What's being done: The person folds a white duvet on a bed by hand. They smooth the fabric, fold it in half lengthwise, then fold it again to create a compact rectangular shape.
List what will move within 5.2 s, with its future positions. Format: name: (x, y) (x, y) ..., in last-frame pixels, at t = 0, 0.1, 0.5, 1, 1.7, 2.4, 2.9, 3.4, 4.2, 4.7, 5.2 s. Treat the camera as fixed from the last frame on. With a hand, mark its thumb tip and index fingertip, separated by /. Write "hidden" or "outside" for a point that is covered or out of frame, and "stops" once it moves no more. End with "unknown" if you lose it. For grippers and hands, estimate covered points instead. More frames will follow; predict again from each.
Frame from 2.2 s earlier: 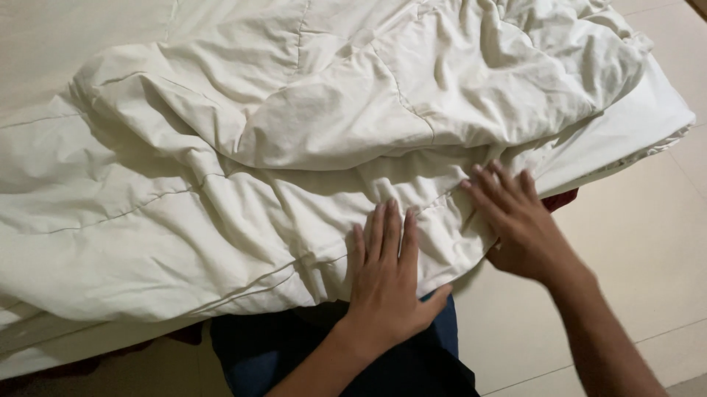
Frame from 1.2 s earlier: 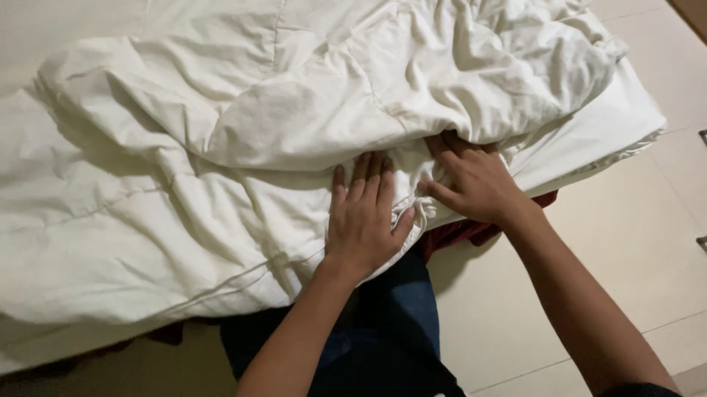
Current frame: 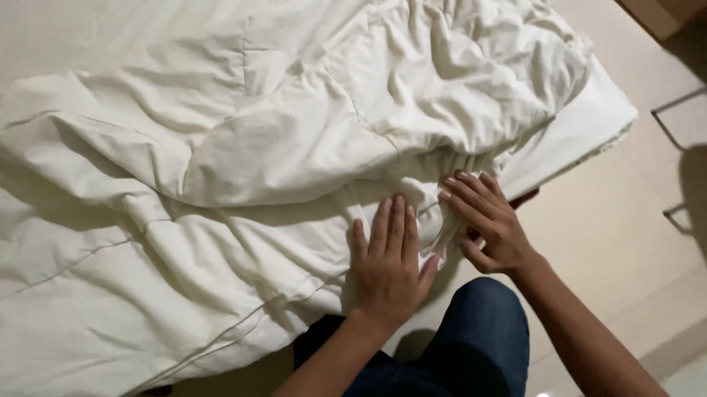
white quilted duvet: (249, 143) (254, 150) (293, 133) (291, 108) (314, 108) (267, 104) (282, 101) (283, 94) (274, 94) stops
left hand: (435, 257)/(410, 206) (444, 255)/(413, 205) (434, 198)/(430, 159) (413, 168)/(411, 130) (464, 169)/(437, 115) (389, 131)/(378, 120) (414, 168)/(411, 155) (428, 145)/(406, 115) (400, 125)/(357, 93) (383, 133)/(368, 119) (410, 147)/(395, 124)
right hand: (461, 231)/(448, 188) (475, 225)/(450, 185) (497, 174)/(489, 140) (469, 145)/(445, 112) (477, 165)/(456, 101) (423, 110)/(414, 90) (466, 138)/(452, 124) (441, 139)/(436, 93) (406, 123)/(400, 66) (420, 116)/(424, 83) (451, 126)/(468, 105)

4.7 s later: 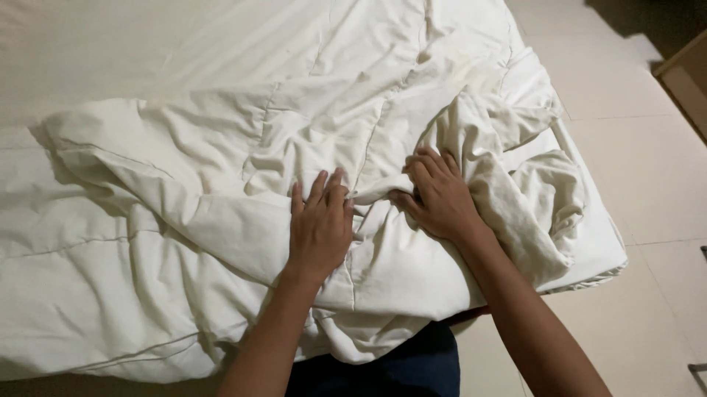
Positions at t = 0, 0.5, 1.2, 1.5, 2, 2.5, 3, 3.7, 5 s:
white quilted duvet: (267, 146) (260, 151) (260, 152) (257, 157) (257, 153) (261, 147) (269, 144) (279, 148) (297, 152)
left hand: (353, 203)/(345, 187) (365, 226)/(359, 201) (336, 235)/(319, 201) (329, 237)/(312, 213) (308, 236)/(304, 222) (345, 234)/(325, 194) (441, 220)/(418, 175) (438, 249)/(432, 229) (506, 252)/(503, 230)
right hand: (394, 196)/(407, 168) (416, 215)/(435, 201) (425, 225)/(439, 207) (425, 225)/(439, 204) (431, 221)/(443, 211) (434, 227)/(439, 185) (455, 203)/(455, 166) (484, 213)/(481, 190) (530, 213)/(535, 207)

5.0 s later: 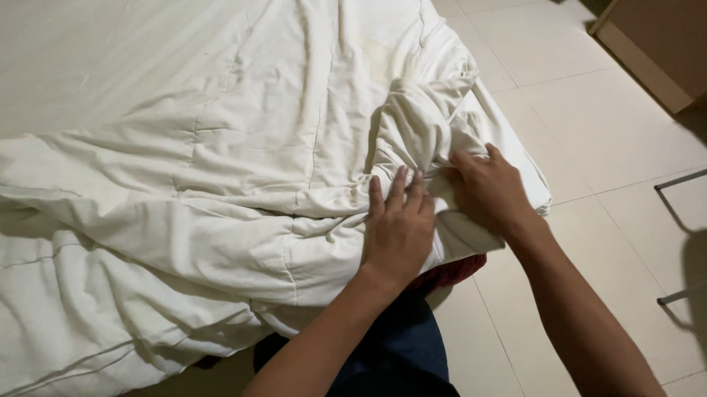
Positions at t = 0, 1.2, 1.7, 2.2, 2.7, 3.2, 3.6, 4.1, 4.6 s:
white quilted duvet: (210, 149) (211, 149) (222, 151) (224, 144) (240, 141) (251, 131) (264, 137) (237, 152) (201, 156)
left hand: (429, 214)/(426, 194) (392, 193)/(384, 158) (425, 228)/(431, 194) (445, 198)/(440, 160) (422, 180)/(413, 151) (433, 174)/(434, 163) (454, 179)/(459, 169) (362, 199)/(343, 164) (243, 221)/(243, 202)
right hand: (451, 174)/(455, 168) (424, 183)/(407, 146) (465, 231)/(457, 196) (463, 165)/(470, 142) (448, 176)/(451, 153) (486, 169)/(481, 164) (578, 177)/(574, 175) (401, 193)/(397, 163) (312, 231)/(301, 193)

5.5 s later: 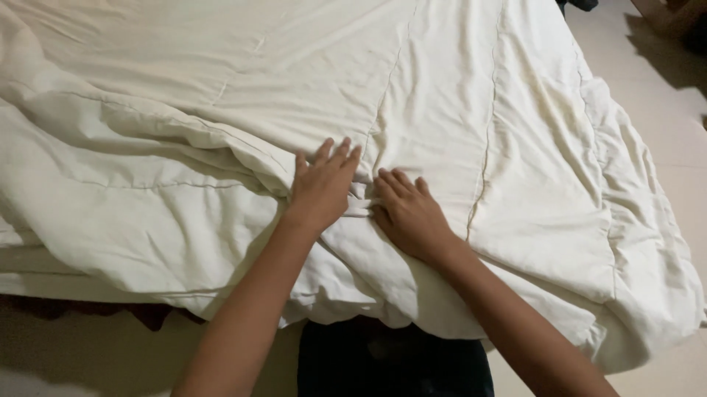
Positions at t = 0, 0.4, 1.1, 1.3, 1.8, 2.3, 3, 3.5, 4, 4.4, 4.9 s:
white quilted duvet: (359, 138) (358, 141) (354, 144) (354, 152) (367, 155) (407, 157) (403, 179) (402, 178) (397, 181) (396, 182) (379, 176)
left hand: (337, 184)/(356, 149) (342, 179)/(348, 181) (361, 232)/(350, 191) (366, 234)/(354, 193) (469, 236)/(482, 207) (499, 250)/(510, 236) (478, 311)/(478, 273) (465, 301)/(478, 276) (468, 344)/(477, 319) (405, 281)/(418, 243) (405, 254)/(399, 248)
right hand: (375, 211)/(379, 179) (374, 204)/(376, 192) (388, 226)/(394, 197) (427, 236)/(433, 203) (533, 266)/(532, 220) (567, 271)/(554, 240) (493, 352)/(513, 287) (515, 308)/(499, 276) (515, 346)/(493, 315) (475, 319)/(481, 270) (425, 270)/(429, 239)

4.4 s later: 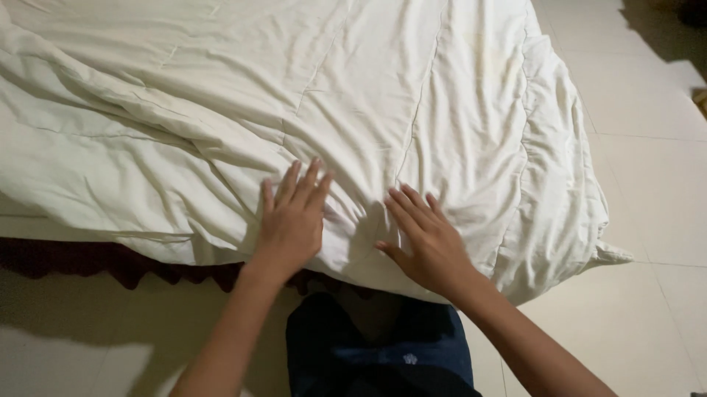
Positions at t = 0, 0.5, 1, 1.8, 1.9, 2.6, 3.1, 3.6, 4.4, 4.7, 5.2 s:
white quilted duvet: (304, 116) (297, 116) (291, 126) (295, 106) (295, 109) (327, 102) (356, 87) (425, 15) (450, 17) (448, 24) (461, 8)
left hand: (322, 215)/(332, 177) (323, 190)/(320, 185) (309, 208)/(309, 203) (369, 170)/(355, 132) (380, 174)/(364, 133) (492, 208)/(486, 159) (507, 192)/(523, 164) (570, 145)/(614, 133) (644, 132)/(653, 134) (614, 154)/(615, 156) (563, 174)/(597, 162)
right hand: (380, 245)/(387, 200) (345, 207)/(349, 178) (348, 223)/(345, 196) (372, 164)/(380, 132) (383, 159)/(391, 129) (494, 168)/(507, 142) (553, 203)/(597, 194) (568, 198)/(614, 199) (662, 200)/(658, 198) (626, 202)/(628, 207) (566, 222)/(595, 216)

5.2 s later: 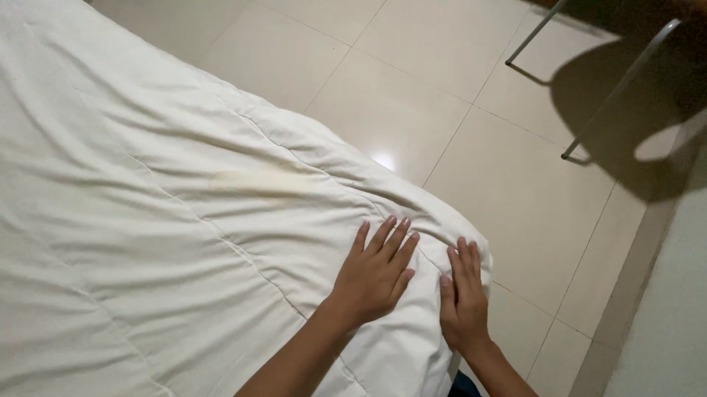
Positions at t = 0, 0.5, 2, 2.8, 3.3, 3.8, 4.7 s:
white quilted duvet: (177, 243) (177, 247) outside outside outside outside outside
left hand: (411, 271)/(415, 234) (426, 206)/(432, 194) outside/(261, 393) outside outside outside outside
right hand: (444, 276)/(449, 249) (471, 230)/(476, 235) (346, 351)/(334, 298) outside outside outside outside

